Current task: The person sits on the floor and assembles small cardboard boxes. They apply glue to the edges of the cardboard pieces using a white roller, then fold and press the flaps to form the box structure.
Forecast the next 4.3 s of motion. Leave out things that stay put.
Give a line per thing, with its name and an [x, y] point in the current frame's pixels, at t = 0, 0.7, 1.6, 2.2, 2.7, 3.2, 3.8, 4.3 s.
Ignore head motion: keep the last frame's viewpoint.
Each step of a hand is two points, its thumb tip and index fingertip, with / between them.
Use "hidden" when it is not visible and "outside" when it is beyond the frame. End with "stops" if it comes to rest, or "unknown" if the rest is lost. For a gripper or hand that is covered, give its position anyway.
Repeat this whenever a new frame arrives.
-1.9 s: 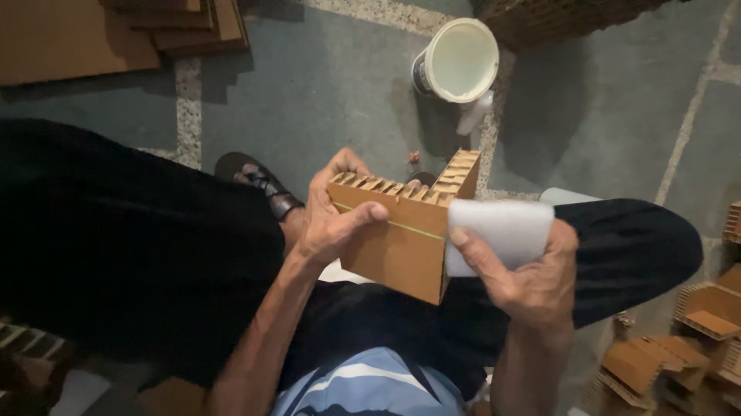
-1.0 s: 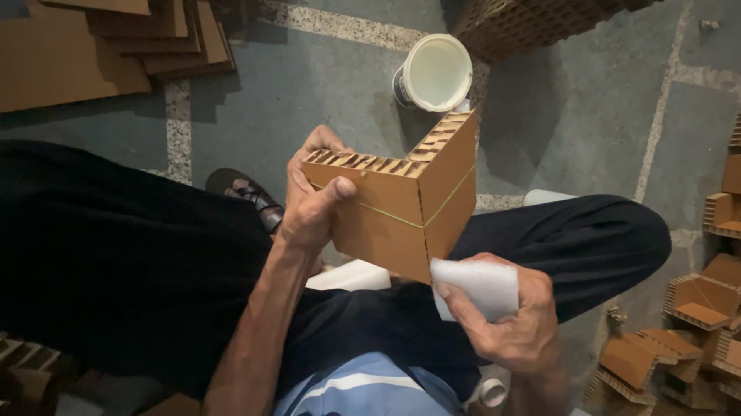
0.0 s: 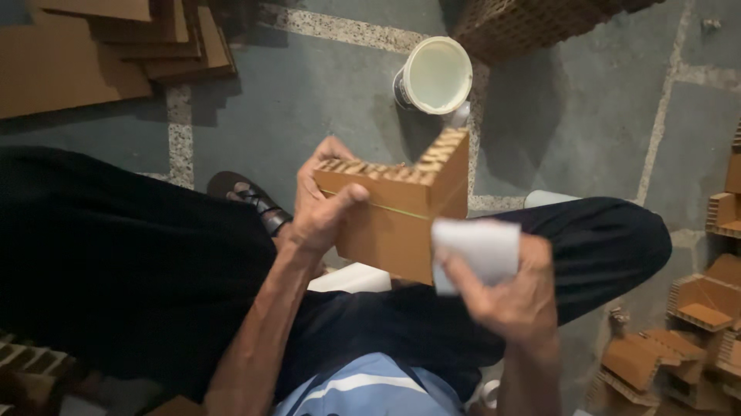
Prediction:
cardboard corner piece with rubber band: [396, 210] [380, 204] [381, 197] [372, 191] [368, 183] stops
square white foam pad: [475, 253] [462, 218] [466, 193] [453, 201] [450, 202] [451, 208] [450, 219] [452, 216]
left hand: [366, 188]/[353, 168] [375, 196]/[344, 176] [381, 196]/[345, 176] [368, 184]/[333, 170] [363, 179]/[326, 167] [366, 180]/[326, 166] [361, 180]/[325, 165] [357, 176]/[326, 167]
right hand: [443, 261]/[459, 243] [439, 215]/[451, 187] [448, 192]/[449, 172] [434, 200]/[441, 191] [434, 207]/[440, 191] [438, 209]/[442, 197] [437, 220]/[441, 204] [440, 216]/[444, 202]

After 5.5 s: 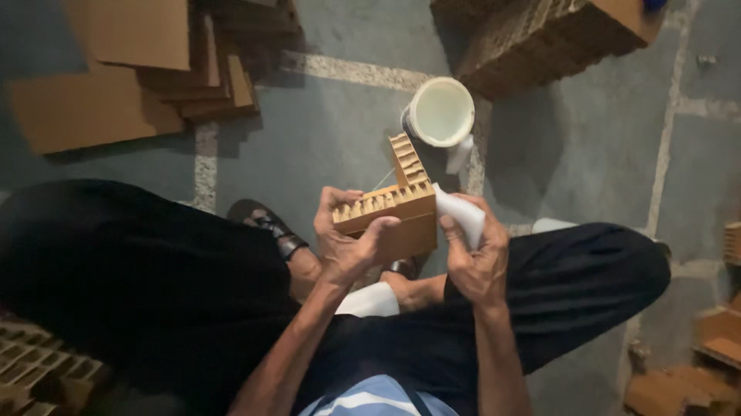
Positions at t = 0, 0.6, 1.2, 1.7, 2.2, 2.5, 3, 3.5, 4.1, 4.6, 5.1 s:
cardboard corner piece with rubber band: [391, 215] [383, 210] [385, 200] [385, 203] [379, 206] stops
square white foam pad: [461, 215] [452, 203] [452, 195] [449, 198] [443, 202] stops
left hand: [395, 218]/[359, 200] [386, 209]/[351, 198] [387, 199]/[348, 188] [389, 200]/[350, 189] [379, 204]/[345, 193] stops
right hand: [443, 215]/[448, 200] [436, 204]/[434, 188] [436, 196]/[438, 180] [435, 199]/[435, 184] [428, 204]/[432, 187] [427, 201]/[428, 190] stops

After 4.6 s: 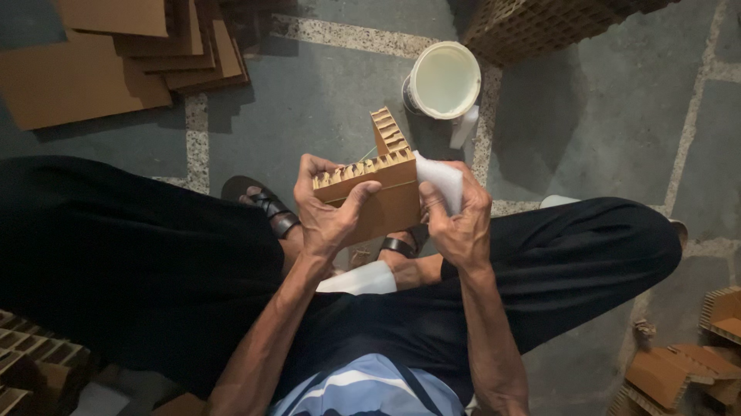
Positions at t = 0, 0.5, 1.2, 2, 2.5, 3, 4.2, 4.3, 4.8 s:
cardboard corner piece with rubber band: [370, 187] [370, 187] [371, 187] [364, 175] [363, 177] [361, 177] [358, 175] [355, 168] [348, 167]
square white foam pad: [440, 181] [440, 181] [440, 182] [437, 184] [434, 185] [433, 184] [432, 184] [444, 180] [428, 196]
left hand: [377, 183]/[341, 173] [375, 183]/[339, 174] [375, 182]/[339, 173] [359, 165]/[325, 163] [355, 163]/[323, 161] [355, 165]/[324, 163] [350, 160]/[318, 159] [342, 159]/[313, 158] [335, 157]/[305, 156]
right hand: [421, 181]/[422, 172] [422, 181]/[423, 171] [421, 181]/[424, 171] [424, 186]/[427, 174] [419, 187]/[417, 174] [419, 187]/[417, 175] [421, 189]/[417, 176] [434, 181]/[432, 167] [414, 198]/[415, 189]

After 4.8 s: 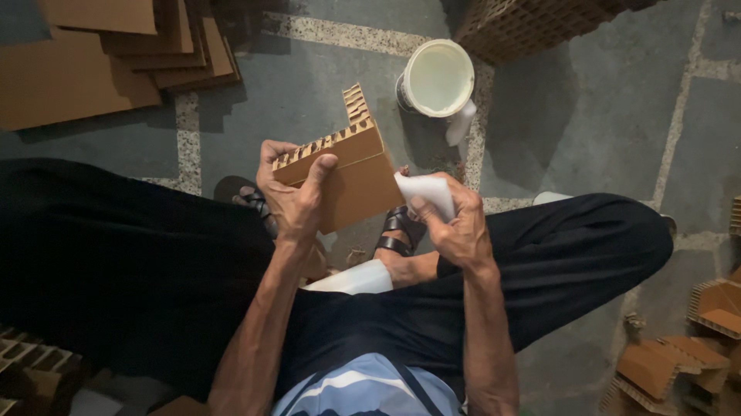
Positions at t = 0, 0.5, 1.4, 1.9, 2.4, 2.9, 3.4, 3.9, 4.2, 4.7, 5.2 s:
cardboard corner piece with rubber band: [344, 166] [347, 170] [344, 167] [369, 162] [347, 143] [365, 132] hidden hidden hidden hidden hidden
square white foam pad: [425, 195] [425, 198] [424, 197] [488, 210] [418, 286] [395, 269] [369, 214] [351, 176] [354, 126] stops
long white foam glue applicator: [461, 122] [461, 122] [461, 122] [461, 122] [461, 122] [461, 122] [461, 122] [461, 122] [461, 122] [473, 113] [490, 61]
three-panel scored cardboard piece: [100, 15] [100, 15] [100, 15] [100, 15] [100, 15] [100, 15] [100, 15] [100, 15] [100, 15] outside outside
left hand: [331, 157]/[300, 156] [333, 159]/[304, 158] [326, 159]/[301, 159] [274, 161]/[299, 158] [270, 146]/[296, 140] [334, 146]/[336, 132] [363, 141]/[343, 108] outside outside outside [309, 51]/[215, 54]
right hand: [411, 197]/[412, 188] [411, 202]/[410, 191] [412, 202]/[411, 191] [468, 193]/[505, 152] [419, 232]/[412, 219] [377, 186]/[390, 180] [513, 209]/[518, 207] [357, 126]/[361, 133] [417, 125]/[401, 126] [493, 119]/[470, 119] [475, 64]/[500, 54]

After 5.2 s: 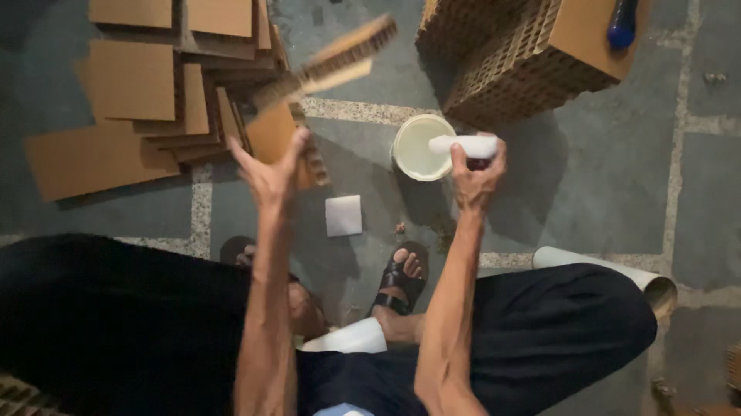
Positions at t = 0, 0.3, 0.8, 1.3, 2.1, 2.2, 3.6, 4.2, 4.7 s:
long white foam glue applicator: [464, 147] [434, 140] [473, 144] [455, 164] [461, 167] [463, 166] [429, 182] [434, 223] [425, 256]
three-panel scored cardboard piece: [303, 98] [325, 142] [336, 157] [326, 145] [329, 159] [330, 163] [341, 153] [339, 160] [332, 180]
left hand: [306, 139]/[226, 141] [319, 173]/[266, 188] [313, 176]/[314, 159] [312, 168]/[284, 147] [336, 193]/[318, 194] [341, 198]/[302, 211] [332, 188]/[324, 170] [337, 200]/[332, 174] [331, 218]/[336, 196]
right hand: [457, 142]/[480, 132] [419, 139]/[440, 131] [476, 133]/[484, 138] [461, 154]/[461, 164] [478, 164]/[471, 166] [479, 164]/[472, 166] [436, 178]/[438, 177] [438, 212]/[443, 208] [429, 246]/[433, 247]

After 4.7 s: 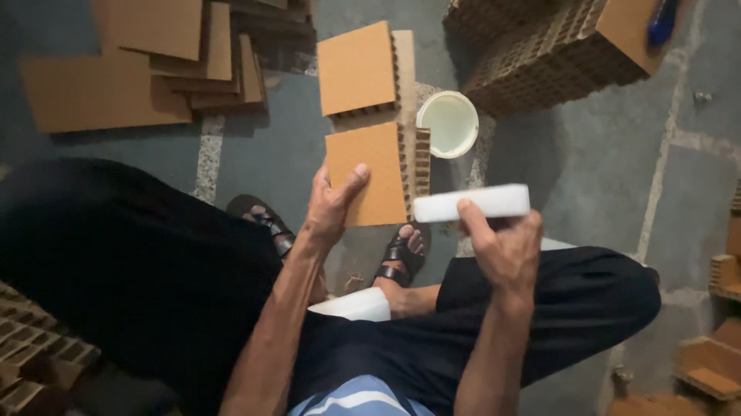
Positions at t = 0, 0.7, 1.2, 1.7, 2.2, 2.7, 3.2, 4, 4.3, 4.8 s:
long white foam glue applicator: [471, 203] [495, 159] [505, 152] [462, 170] [467, 130] [470, 134] [456, 159] [522, 139] [482, 204] [507, 118]
three-panel scored cardboard piece: [370, 127] [400, 136] [408, 144] [378, 175] [380, 192] [384, 193] [389, 196] [395, 198] [393, 197] [399, 199]
left hand: [364, 166]/[367, 148] [388, 181]/[387, 152] [396, 191]/[389, 157] [364, 144]/[354, 119] [366, 162]/[361, 138] [369, 163]/[365, 141] [375, 160]/[376, 136] [384, 166]/[384, 140] [384, 164]/[383, 141] [388, 167]/[389, 140]
right hand: [465, 201]/[465, 204] [489, 153]/[485, 152] [492, 148]/[507, 152] [445, 173]/[480, 164] [448, 132]/[495, 125] [456, 140]/[479, 136] [454, 174]/[455, 139] [496, 142]/[516, 125] [466, 202]/[478, 196] [496, 114]/[536, 112]

